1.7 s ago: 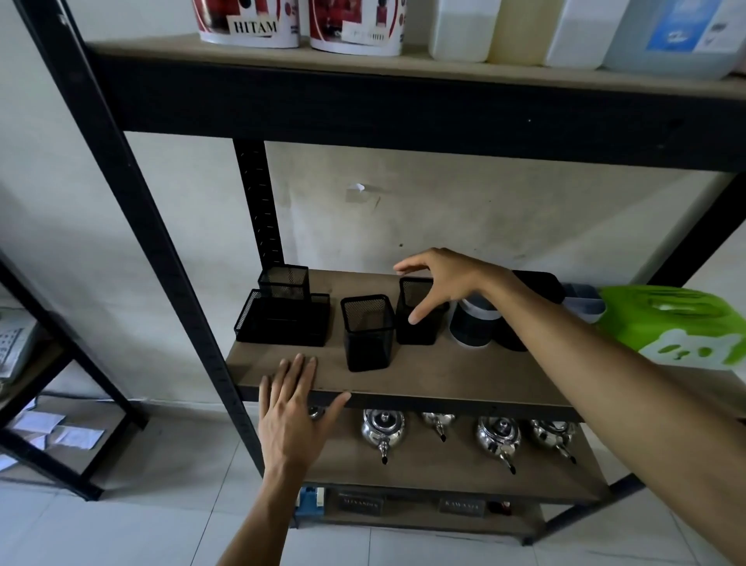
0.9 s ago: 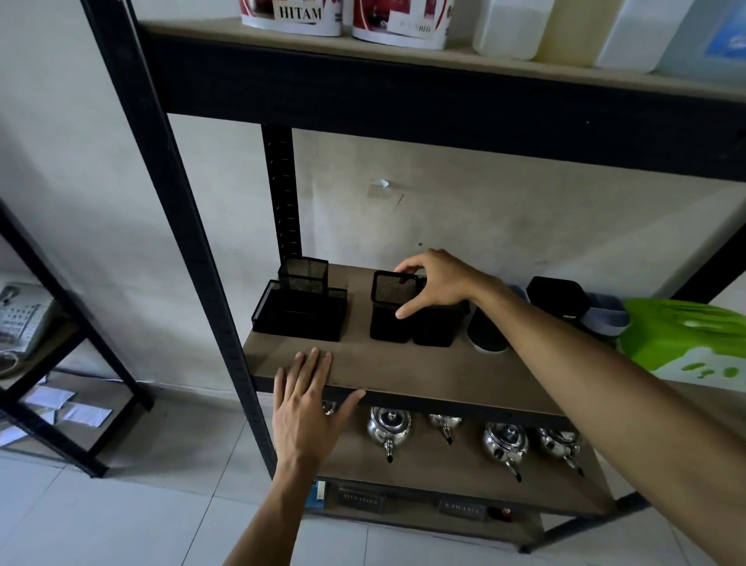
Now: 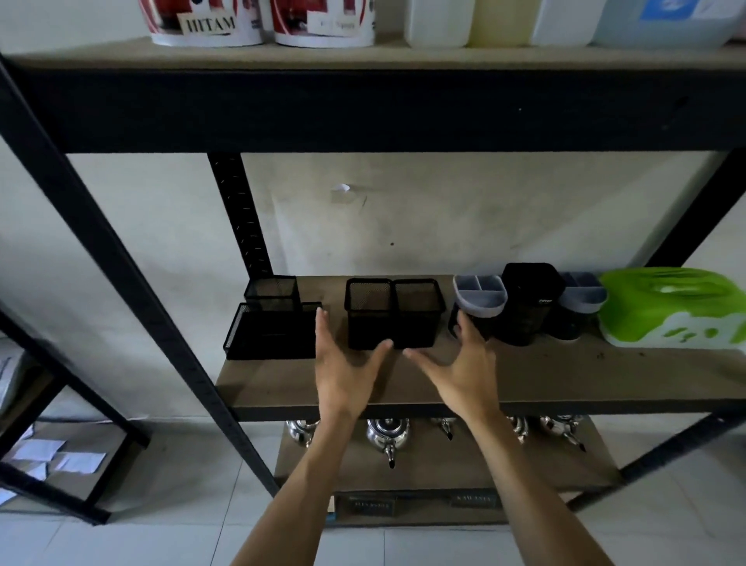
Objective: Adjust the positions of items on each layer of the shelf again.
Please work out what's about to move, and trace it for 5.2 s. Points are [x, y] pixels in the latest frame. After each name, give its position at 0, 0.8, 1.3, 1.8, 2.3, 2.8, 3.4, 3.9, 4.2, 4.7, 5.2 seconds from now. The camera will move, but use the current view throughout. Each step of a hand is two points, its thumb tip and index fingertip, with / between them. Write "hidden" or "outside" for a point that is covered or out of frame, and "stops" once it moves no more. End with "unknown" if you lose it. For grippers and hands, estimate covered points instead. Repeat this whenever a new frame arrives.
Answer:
left hand: [392, 341]/[322, 308] [382, 315]/[358, 295] [390, 322]/[356, 292] [387, 323]/[352, 291] [389, 334]/[345, 299] [358, 396]/[326, 367] [316, 402]/[284, 365] stops
right hand: [405, 351]/[445, 308] [407, 318]/[417, 308] [414, 315]/[428, 301] [414, 317]/[428, 304] [415, 325]/[440, 304] [395, 394]/[404, 359] [282, 351]/[285, 273] [267, 351]/[267, 282] [274, 345]/[273, 277] [275, 346]/[271, 280] [283, 358]/[329, 319]

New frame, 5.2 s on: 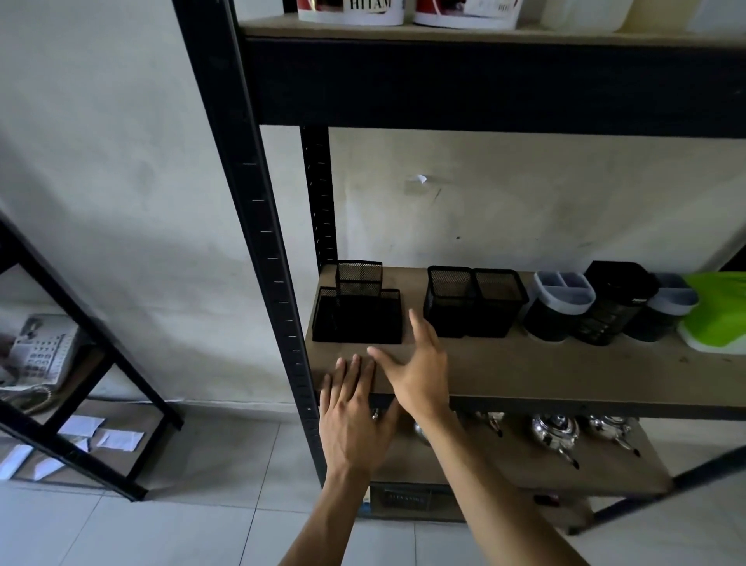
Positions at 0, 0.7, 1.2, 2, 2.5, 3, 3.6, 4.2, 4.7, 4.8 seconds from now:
left hand: [398, 396]/[367, 359] [397, 396]/[368, 363] [403, 394]/[369, 362] [405, 387]/[368, 358] [470, 336]/[412, 303] [468, 326]/[427, 301] [480, 339]/[429, 309] [559, 440]/[471, 397] outside/[569, 498] outside/[580, 508]
right hand: [370, 347]/[411, 311] [365, 330]/[402, 307] [350, 325]/[374, 272] [397, 340]/[416, 313] [487, 337]/[517, 316] [489, 324]/[509, 307] [498, 342]/[526, 315] [565, 442]/[595, 384] outside/[704, 506] outside/[719, 520]

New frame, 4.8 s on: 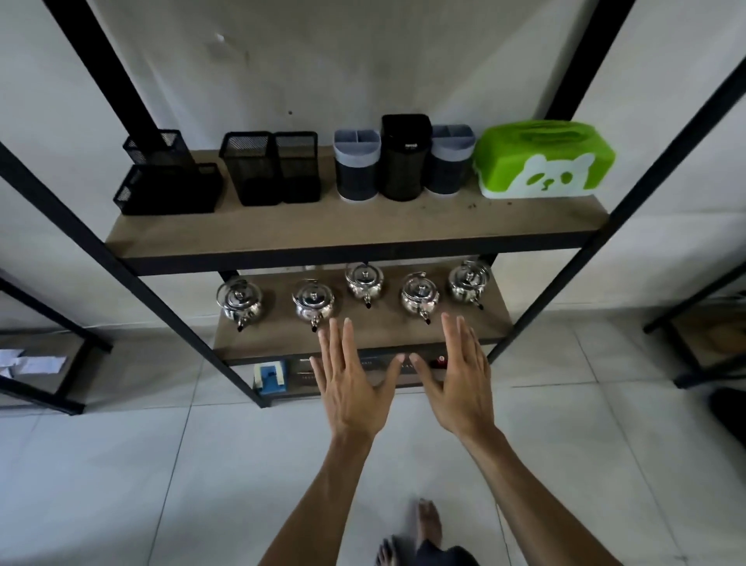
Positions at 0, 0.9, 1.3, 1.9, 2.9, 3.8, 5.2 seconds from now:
small steel kettle: [467, 281] [467, 281] [467, 281] [467, 281] [471, 289] [469, 293] [468, 299]
left hand: [400, 356]/[345, 319] [412, 347]/[391, 324] [415, 347]/[400, 324] [436, 359]/[425, 341] [450, 275]/[455, 272] [451, 278]/[459, 275] [416, 347]/[413, 335]
right hand: [415, 355]/[449, 312] [439, 354]/[457, 332] [454, 351]/[471, 332] [471, 339]/[487, 321] [495, 303]/[498, 288] [475, 283]/[482, 262] [465, 301]/[475, 266]

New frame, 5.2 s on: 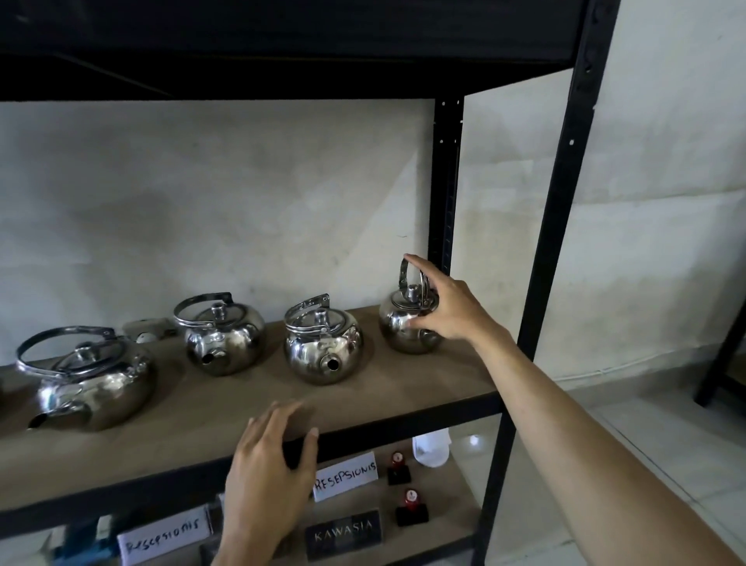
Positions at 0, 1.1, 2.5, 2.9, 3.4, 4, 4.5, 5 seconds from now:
small steel kettle: [410, 321] [417, 316] [434, 315] stops
left hand: [316, 436]/[306, 408] [283, 423]/[280, 411] [283, 413]/[280, 409] [287, 411]/[282, 407] [310, 347]/[279, 325] [317, 352]/[298, 321] stops
right hand: [407, 328]/[404, 257] [405, 348]/[441, 289] [419, 344]/[460, 290] [420, 364]/[471, 330] [372, 385]/[398, 351] [299, 342]/[296, 301] [302, 324]/[308, 289] [317, 322]/[322, 285]

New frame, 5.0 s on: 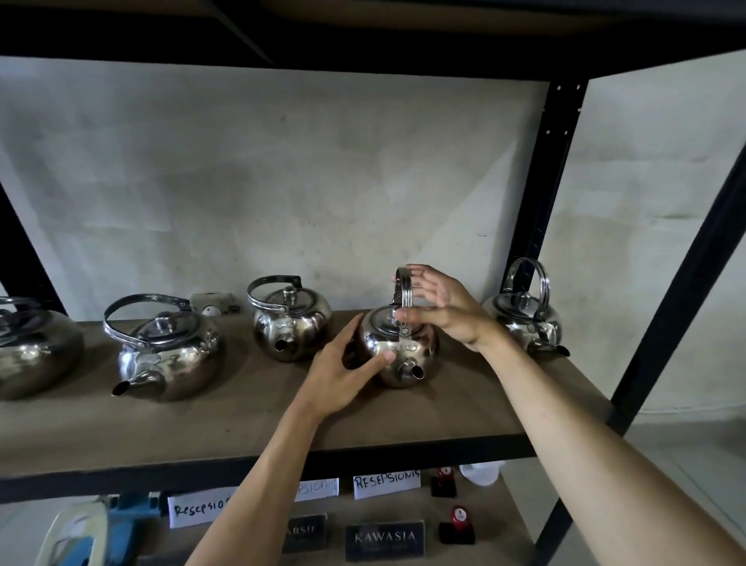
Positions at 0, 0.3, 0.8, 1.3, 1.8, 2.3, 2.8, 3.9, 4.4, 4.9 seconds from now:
small steel kettle: [397, 345] [400, 345] [396, 350] [414, 339] [413, 337] [413, 338] [413, 342] [405, 336] stops
left hand: [394, 353]/[373, 316] [394, 355]/[368, 314] [350, 404]/[338, 369] [348, 399]/[339, 372] [350, 399]/[341, 374] [349, 401]/[340, 376] [339, 401]/[327, 376] [325, 402]/[315, 381] [324, 404]/[315, 382] [321, 405]/[314, 390]
right hand: [398, 321]/[399, 279] [393, 320]/[400, 274] [371, 400]/[435, 311] [385, 370]/[447, 314] [384, 370]/[445, 313] [381, 370]/[447, 313] [400, 427]/[430, 394] [378, 374]/[445, 314] [385, 416]/[445, 368] [271, 320]/[315, 282]

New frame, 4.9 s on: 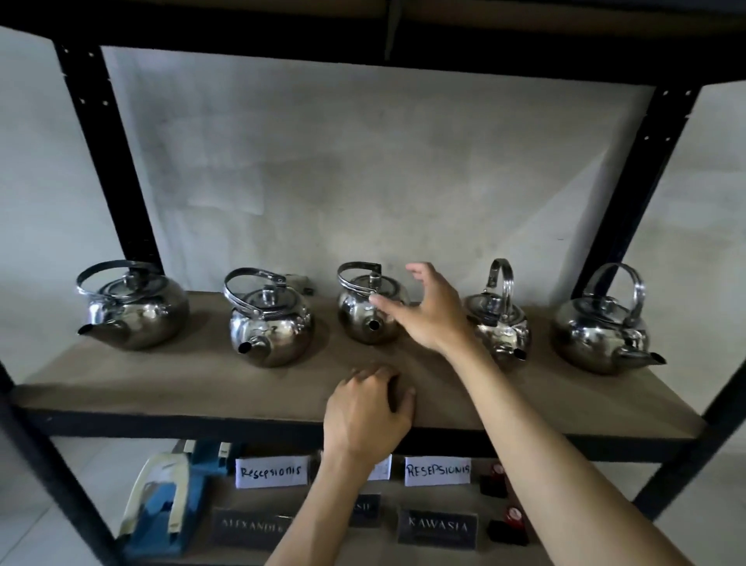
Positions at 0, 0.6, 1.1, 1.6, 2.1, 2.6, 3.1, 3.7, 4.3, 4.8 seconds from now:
small steel kettle: [372, 308] [371, 314] [375, 320] [382, 322] stops
left hand: [411, 383]/[400, 371] [384, 371]/[356, 335] [396, 361]/[348, 301] [396, 357]/[342, 300] [396, 358]/[344, 303] [397, 359]/[343, 301] [393, 358]/[336, 299] [395, 358]/[339, 297] [380, 383]/[332, 320] [274, 432]/[235, 388]
right hand: [369, 301]/[403, 269] [344, 322]/[382, 296] [349, 329]/[388, 298] [347, 314]/[354, 294] [366, 289]/[377, 264] [364, 289]/[371, 261] [369, 327]/[397, 290] [368, 325]/[400, 296] [399, 319]/[427, 289] [336, 439]/[358, 390]

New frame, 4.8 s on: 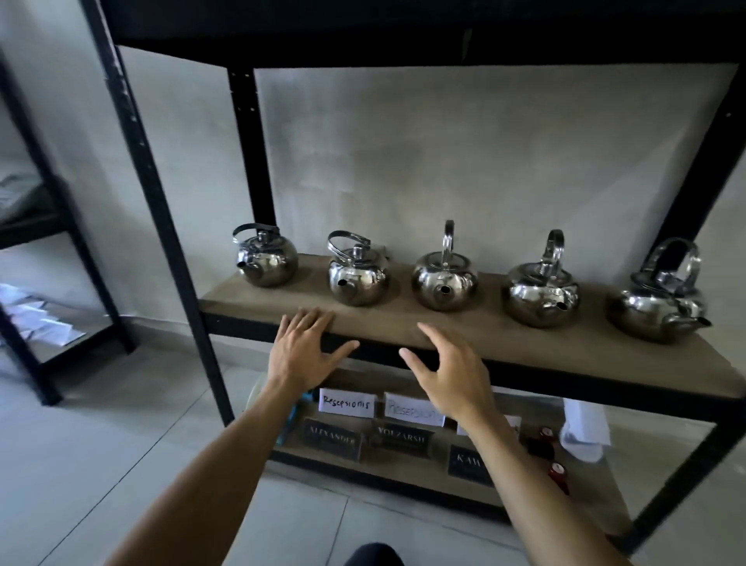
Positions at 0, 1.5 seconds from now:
left hand: [360, 339]/[331, 314] [302, 331]/[295, 303]
right hand: [403, 347]/[421, 320] [336, 319]/[376, 302]

